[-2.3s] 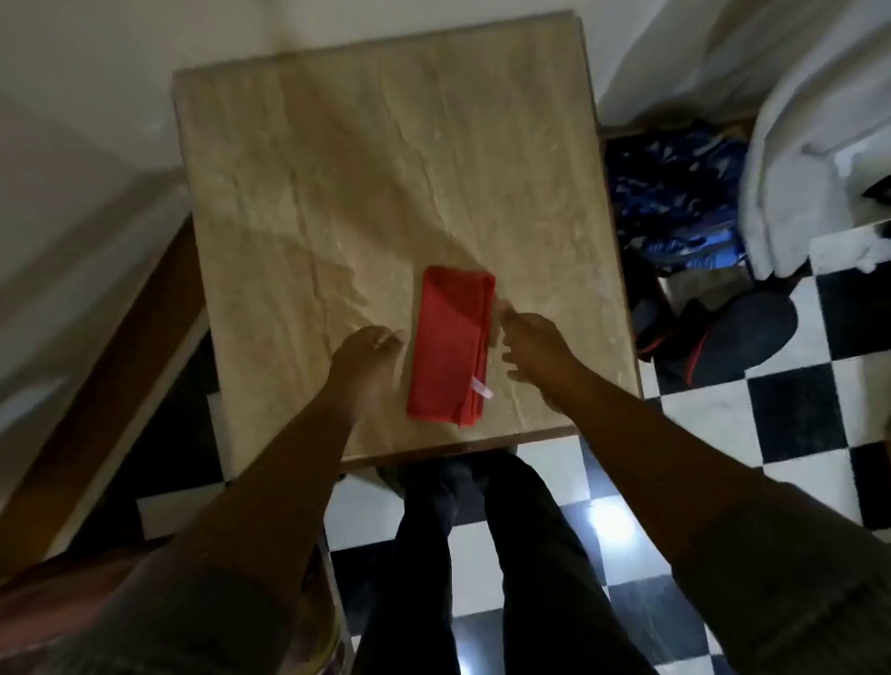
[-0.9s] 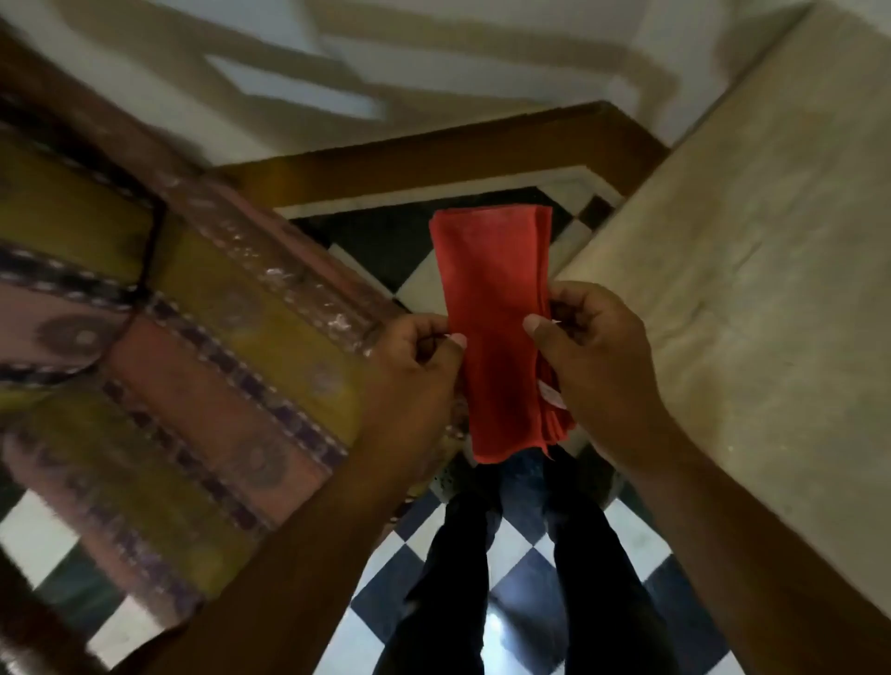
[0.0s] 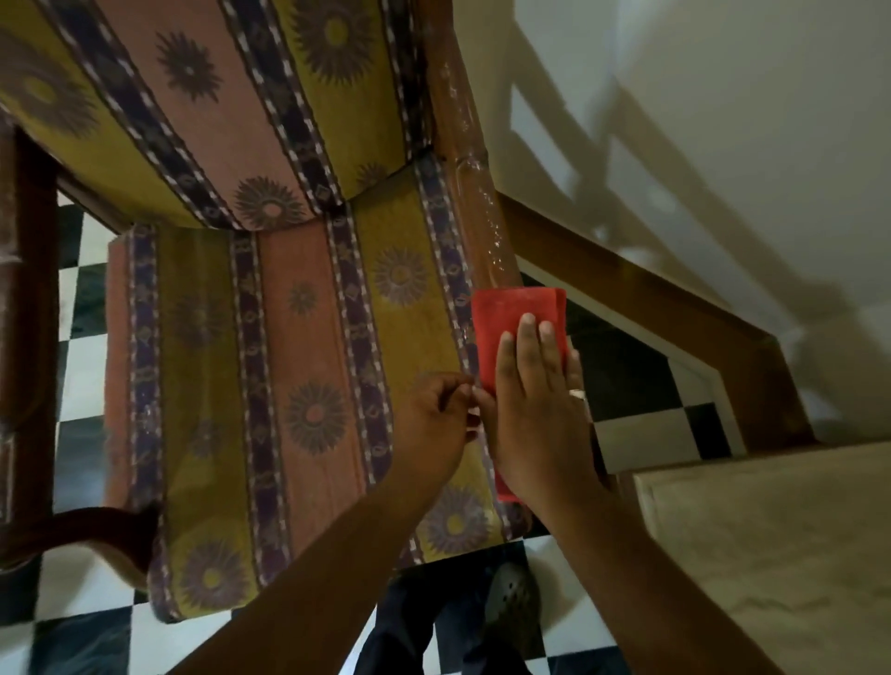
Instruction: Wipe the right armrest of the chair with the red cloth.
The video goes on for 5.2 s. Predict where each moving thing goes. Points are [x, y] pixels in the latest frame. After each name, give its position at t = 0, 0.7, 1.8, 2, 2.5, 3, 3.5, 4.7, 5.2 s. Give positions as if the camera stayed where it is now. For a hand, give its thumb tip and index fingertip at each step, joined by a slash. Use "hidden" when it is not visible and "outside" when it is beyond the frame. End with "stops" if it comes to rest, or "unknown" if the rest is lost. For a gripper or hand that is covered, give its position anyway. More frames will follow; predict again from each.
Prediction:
folded red cloth: [526, 390] [508, 331] [499, 284] [491, 247] [493, 231] [513, 356] [487, 219] [497, 267] [485, 250]
left hand: [463, 382]/[484, 380] [468, 369]/[430, 317] [467, 372]/[430, 318] [468, 373]/[430, 319] [468, 373]/[429, 318] [463, 371]/[425, 317] [469, 372]/[429, 317] [469, 374]/[429, 319] [449, 323]/[420, 266]
right hand: [476, 391]/[510, 334] [478, 314]/[501, 251] [469, 278]/[481, 218] [446, 234]/[474, 167] [448, 214]/[472, 154] [487, 366]/[492, 304] [452, 207]/[467, 144] [461, 262]/[470, 197] [463, 237]/[480, 184]

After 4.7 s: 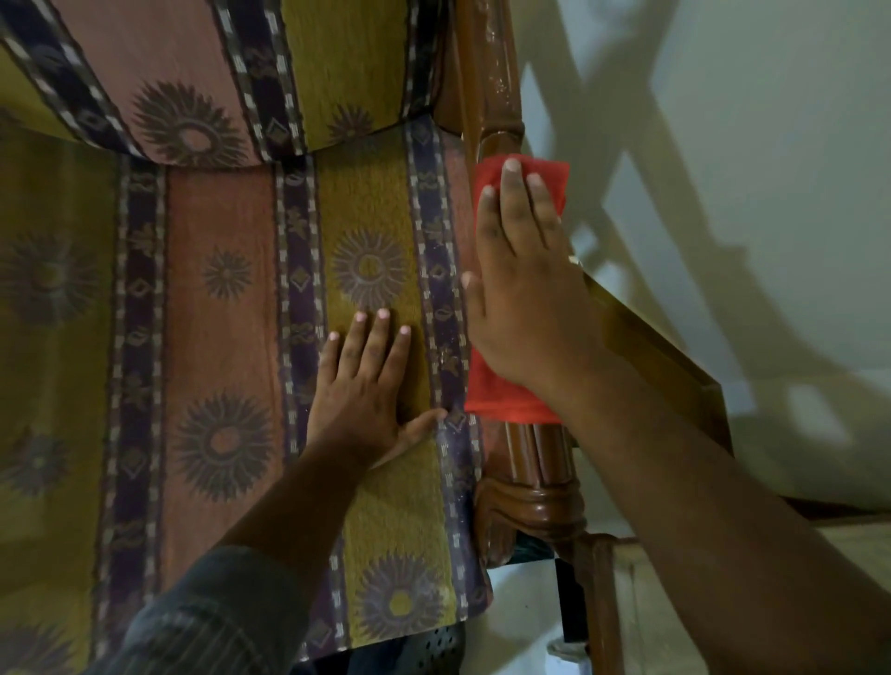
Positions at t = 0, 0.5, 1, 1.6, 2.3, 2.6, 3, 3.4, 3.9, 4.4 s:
folded red cloth: [518, 290] [513, 268] [486, 77] [487, 56] [485, 52] [486, 65] [483, 47] [493, 40] [504, 152] [498, 113]
left hand: [442, 409]/[398, 329] [427, 343]/[396, 258] [425, 310]/[400, 224] [424, 302]/[386, 219] [425, 303]/[385, 219] [425, 301]/[385, 216] [424, 304]/[385, 219] [424, 304]/[385, 218] [422, 292]/[385, 208] [422, 292]/[382, 212]
right hand: [469, 271]/[496, 184] [481, 239]/[515, 169] [413, 43]/outside [410, 30]/outside [392, 31]/outside [382, 87]/outside [380, 20]/outside [391, 14]/outside [420, 157]/[484, 48] [445, 87]/outside

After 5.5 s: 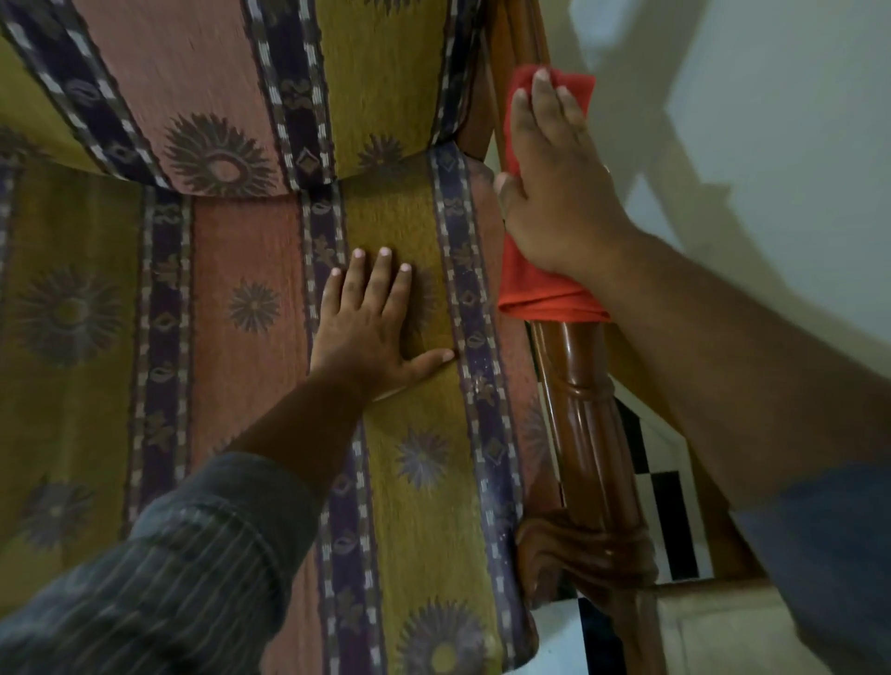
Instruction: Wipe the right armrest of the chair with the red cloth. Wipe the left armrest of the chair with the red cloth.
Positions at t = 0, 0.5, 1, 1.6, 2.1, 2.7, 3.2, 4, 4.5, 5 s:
folded red cloth: [553, 198] [609, 450] [570, 314] [550, 195] [529, 122] [548, 192] [452, 232] outside outside outside
left hand: [449, 350]/[400, 263] [444, 399]/[410, 300] [445, 405]/[407, 310] [441, 406]/[403, 312] [440, 405]/[403, 313] [455, 209]/[457, 240] [381, 193]/[393, 222] outside outside outside
right hand: [502, 172]/[530, 85] [557, 428]/[583, 335] [522, 277]/[544, 195] [498, 134]/[536, 71] [479, 34]/outside [599, 123]/[600, 124] [488, 149]/[506, 130] outside outside/[51, 392] [4, 496]/[64, 394]

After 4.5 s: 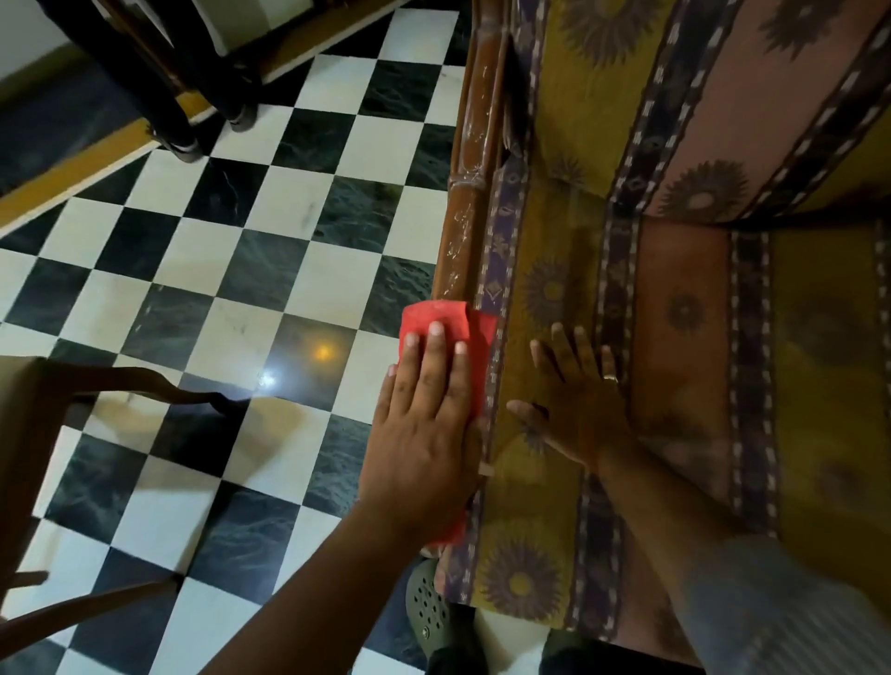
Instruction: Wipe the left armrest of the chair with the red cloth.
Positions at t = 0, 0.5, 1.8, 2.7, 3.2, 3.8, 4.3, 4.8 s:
folded red cloth: [440, 418] [458, 311] [446, 359] [471, 212] [478, 168] [489, 117] [491, 104] [488, 116]
left hand: [481, 415]/[457, 343] [500, 288]/[480, 225] [493, 342]/[478, 275] [502, 158]/[494, 98] [507, 145]/[490, 94] [522, 98]/[494, 38] [525, 80]/[501, 16] [523, 104]/[509, 39]
right hand: [516, 396]/[541, 342] [512, 403]/[540, 345] [512, 404]/[541, 345] [516, 312]/[548, 261] [517, 314]/[549, 264] [517, 312]/[548, 265] [516, 312]/[548, 264] [518, 253]/[553, 202]

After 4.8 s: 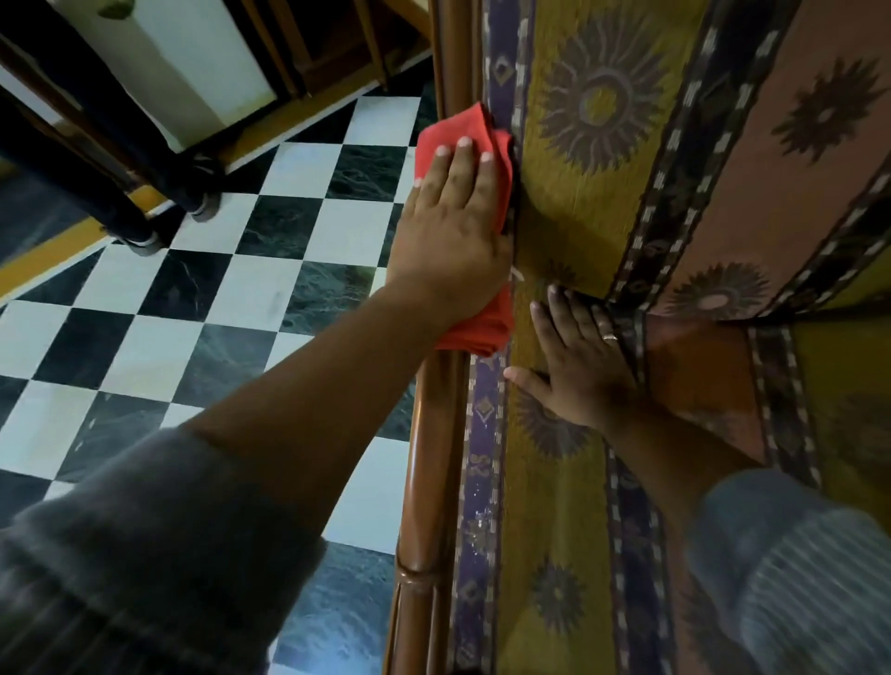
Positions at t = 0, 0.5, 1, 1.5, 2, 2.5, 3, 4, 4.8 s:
folded red cloth: [464, 234] [458, 264] [464, 270] [465, 237] [467, 221] [453, 380] [441, 390] [424, 650] outside
left hand: [503, 222]/[480, 150] [495, 252]/[463, 181] [506, 247]/[477, 173] [499, 211]/[439, 150] [509, 197]/[456, 127] [498, 376]/[478, 288] [488, 381]/[450, 294] outside/[465, 527] outside
right hand: [510, 370]/[542, 303] [512, 413]/[533, 349] [512, 413]/[534, 350] [512, 414]/[534, 350] [512, 412]/[536, 351] [513, 418]/[538, 366] [513, 474]/[541, 400] [524, 512]/[554, 444] outside

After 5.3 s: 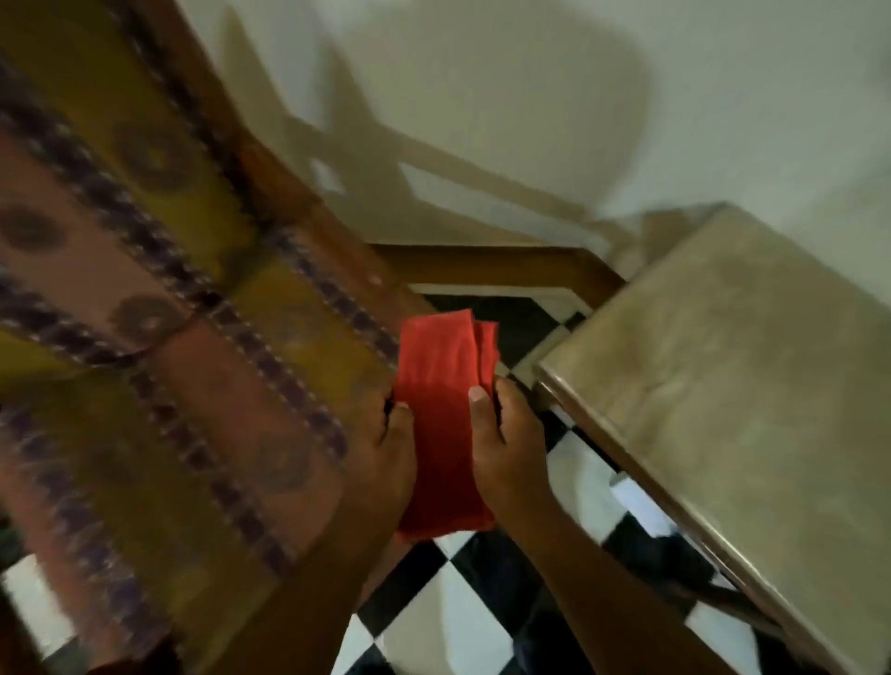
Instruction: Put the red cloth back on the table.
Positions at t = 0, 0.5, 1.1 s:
folded red cloth: [444, 425] [802, 409] [785, 442]
left hand: [401, 398]/[392, 380] [768, 371]/[777, 369] [754, 422]/[753, 417]
right hand: [474, 384]/[462, 392] [851, 404]/[832, 394] [808, 457]/[829, 442]

